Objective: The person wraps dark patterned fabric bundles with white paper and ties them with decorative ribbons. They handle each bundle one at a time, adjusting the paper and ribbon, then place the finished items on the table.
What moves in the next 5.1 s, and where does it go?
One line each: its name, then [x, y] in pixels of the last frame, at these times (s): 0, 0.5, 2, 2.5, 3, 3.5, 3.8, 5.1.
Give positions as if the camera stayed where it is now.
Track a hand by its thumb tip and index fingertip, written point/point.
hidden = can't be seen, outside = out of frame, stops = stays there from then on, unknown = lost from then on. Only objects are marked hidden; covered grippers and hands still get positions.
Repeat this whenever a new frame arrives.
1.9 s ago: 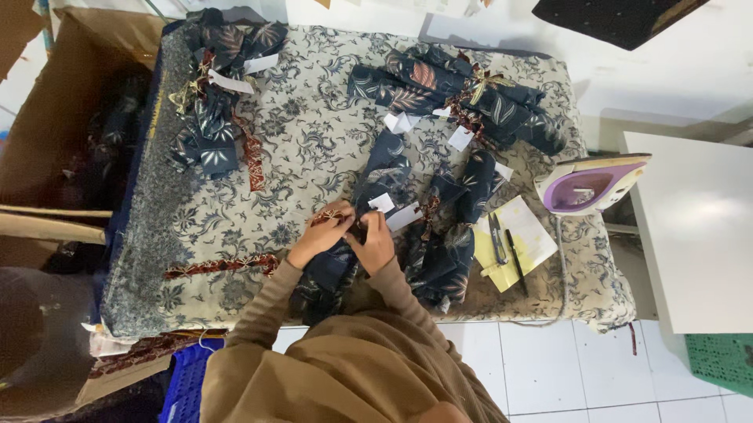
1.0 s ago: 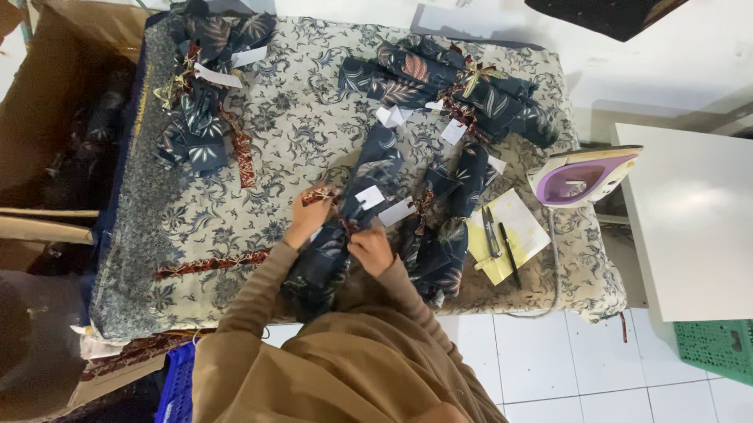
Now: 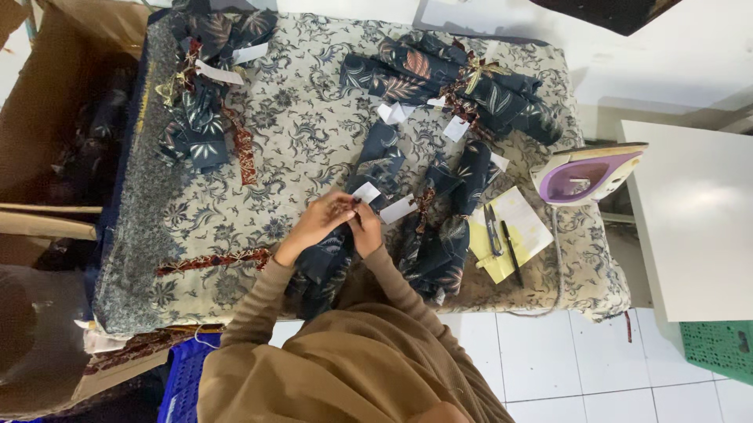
left hand: [351, 209]/[347, 204] [337, 203]/[340, 197] [337, 208]/[339, 194] [349, 215]/[352, 202] [342, 206]/[336, 189] [345, 208]/[337, 191] [344, 208]/[338, 194] [355, 240]/[336, 202]
right hand: [346, 214]/[349, 207] [361, 208]/[360, 212] [354, 207]/[352, 207] [364, 203]/[367, 203] [351, 218]/[353, 213] [348, 215]/[355, 217] [347, 225]/[350, 217] [386, 216]/[377, 213]

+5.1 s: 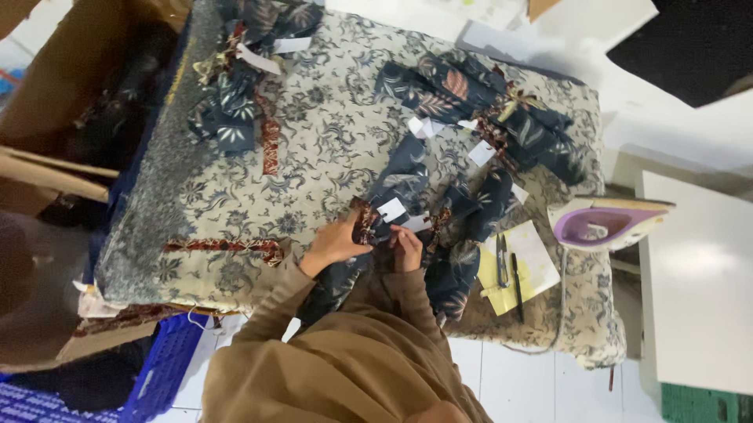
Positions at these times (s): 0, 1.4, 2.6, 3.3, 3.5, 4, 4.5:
long dark leaf-print fabric bundle: [368, 229] [295, 128] stops
short dark leaf-print fabric bundle: [461, 235] [461, 235] [461, 235] [383, 231] [397, 240] [415, 240] [434, 255]
red patterned ribbon: [365, 220] [308, 128] stops
red patterned ribbon strip: [224, 246] [233, 254] [523, 316] [444, 324] [444, 324] [482, 261] [433, 266]
left hand: [367, 252]/[354, 210] [239, 249]/[249, 234] [431, 241]/[432, 219] [358, 217]/[368, 192] [388, 230]/[392, 199] [410, 246]/[401, 215] [413, 252]/[411, 230]
right hand: [401, 233]/[393, 228] [390, 241]/[378, 241] [507, 300]/[514, 290] [383, 274]/[388, 248] [390, 276]/[393, 258] [471, 263]/[465, 261] [421, 261]/[421, 258]

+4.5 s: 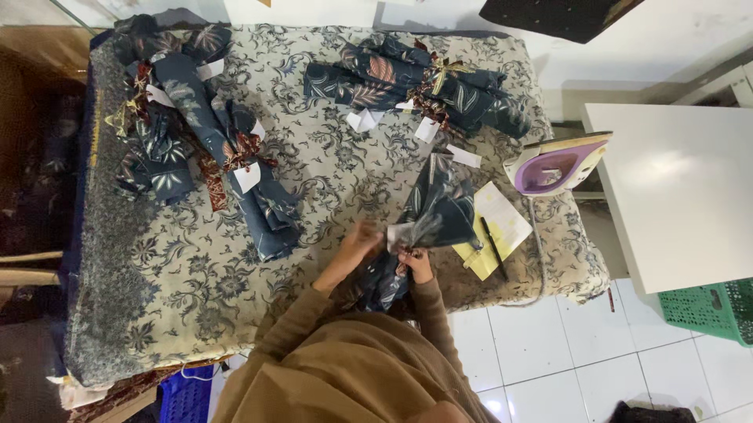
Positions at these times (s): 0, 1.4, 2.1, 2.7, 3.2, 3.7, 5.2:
short dark leaf-print fabric bundle: [406, 241] [380, 236] [381, 238] [373, 232] [370, 232] [374, 231] [376, 230]
red patterned ribbon strip: [408, 251] [414, 257] [378, 226] [366, 222] [366, 224] [371, 220] [378, 221]
left hand: [384, 245]/[377, 223] [353, 206]/[352, 197] [381, 238]/[383, 232] [368, 219]/[362, 213] [363, 221]/[357, 219] [364, 229]/[366, 225] [367, 229]/[376, 211]
right hand: [396, 250]/[396, 246] [416, 262]/[419, 258] [371, 220]/[378, 219] [378, 229]/[379, 218] stops

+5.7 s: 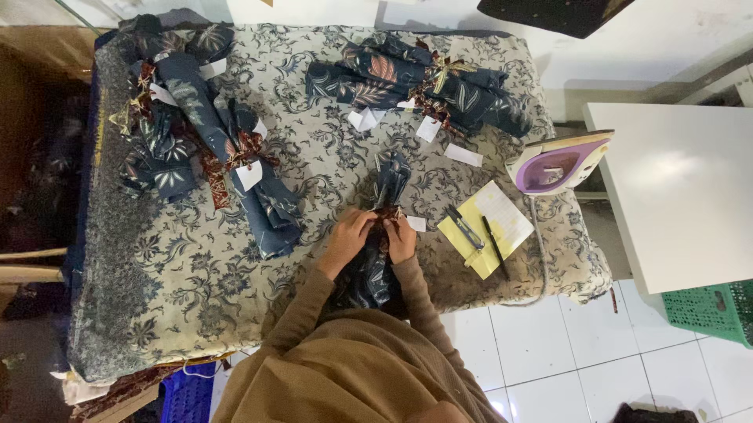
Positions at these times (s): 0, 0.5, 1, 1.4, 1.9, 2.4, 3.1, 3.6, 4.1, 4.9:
long dark leaf-print fabric bundle: [232, 153] [232, 153] [232, 153] [232, 153] [232, 153] [232, 153] [228, 155] [320, 212] [313, 228] [306, 221]
short dark leaf-print fabric bundle: [379, 229] [379, 229] [378, 229] [378, 226] [377, 227] [373, 226] [373, 225] [404, 175] [306, 120] [220, 87]
red patterned ribbon: [245, 149] [245, 149] [245, 149] [245, 149] [245, 149] [245, 149] [245, 149] [327, 215] [318, 217] [304, 221]
red patterned ribbon strip: [382, 215] [383, 215] [381, 215] [379, 215] [378, 215] [372, 215] [373, 214] [414, 148] [308, 102] [232, 82]
left hand: [369, 223]/[372, 216] [374, 230]/[377, 222] [371, 229]/[373, 225] [369, 224]/[372, 226] [372, 216]/[370, 211] [356, 198]/[354, 199] [271, 200]/[226, 182] [310, 267]/[292, 229] [313, 265]/[294, 229] [302, 268]/[287, 229]
right hand: [387, 220]/[387, 221] [385, 218]/[392, 216] [385, 227]/[388, 224] [374, 230]/[382, 224] [378, 230]/[383, 228] [376, 235]/[383, 234] [359, 266]/[369, 229] [396, 221]/[412, 180] [284, 174]/[296, 131] [279, 174]/[276, 155]

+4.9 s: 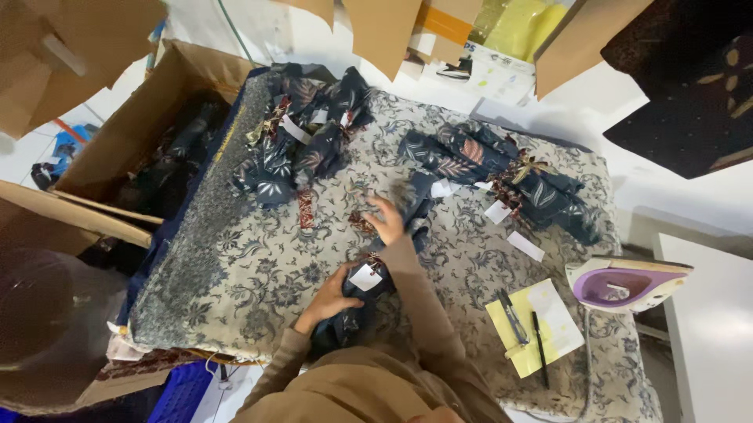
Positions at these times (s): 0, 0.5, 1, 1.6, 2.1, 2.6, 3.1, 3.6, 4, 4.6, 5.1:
long dark leaf-print fabric bundle: [376, 261] [427, 245] [535, 111] [511, 143] [503, 127] stops
red patterned ribbon: [374, 261] [434, 249] [546, 100] [514, 135] [509, 127] [509, 127] [509, 127] [509, 127] [509, 127] [509, 127] hidden
white paper tag: [525, 246] [525, 246] [525, 246] [525, 246] [525, 246] [525, 246] [525, 246] [484, 256] [432, 303] [425, 279] [431, 281]
metal thread snips: [513, 317] [513, 317] [513, 317] [513, 317] [513, 317] [513, 317] [513, 317] [513, 317] [513, 317] [513, 314] [459, 288]
left hand: [360, 303]/[357, 263] [410, 307]/[398, 268] [376, 288]/[378, 272] [378, 285]/[380, 271] [377, 286]/[378, 270] [377, 288]/[380, 274] [360, 298]/[364, 285] [339, 330]/[343, 321] [430, 305]/[427, 293] [424, 266]/[441, 272] [433, 274]/[440, 273]
right hand: [363, 213]/[366, 196] [412, 285]/[424, 263] [550, 151]/[551, 117] [499, 144]/[505, 137] [460, 259]/[477, 239] [518, 333]/[544, 321] [531, 312]/[550, 297] [481, 257]/[482, 255] [442, 312]/[442, 297] [517, 320]/[517, 316] [458, 295]/[465, 300]

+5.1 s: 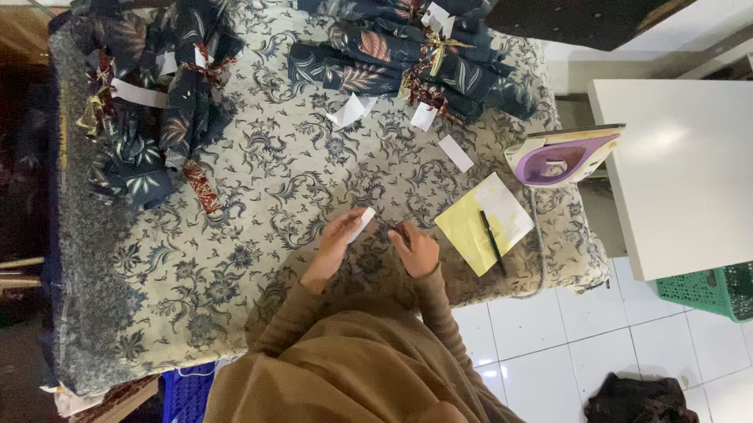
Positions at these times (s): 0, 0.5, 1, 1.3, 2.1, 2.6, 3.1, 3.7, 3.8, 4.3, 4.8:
metal thread snips: [389, 226] [393, 230] [392, 231] [389, 236] [387, 235] [416, 213] [422, 204] stops
black pen: [492, 241] [492, 241] [492, 241] [492, 241] [492, 241] [492, 241] [497, 233] [389, 231] [384, 222] [393, 218] [387, 221]
left hand: [359, 221]/[368, 213] [364, 222]/[368, 212] [369, 226]/[371, 215] [368, 228]/[370, 219] [375, 226]/[375, 218] [356, 219]/[365, 219] [358, 239]/[348, 213] [364, 254]/[357, 231] [364, 255]/[356, 233] [365, 256]/[353, 243] [366, 257]/[353, 243]
right hand: [391, 232]/[400, 232] [392, 231]/[396, 239] [392, 235]/[393, 242] [389, 241]/[396, 249] [390, 238]/[389, 248] [409, 223]/[418, 202] [503, 246]/[504, 244] [373, 226]/[373, 221] [371, 219]/[369, 213] [368, 225]/[372, 227] [362, 229]/[370, 231]

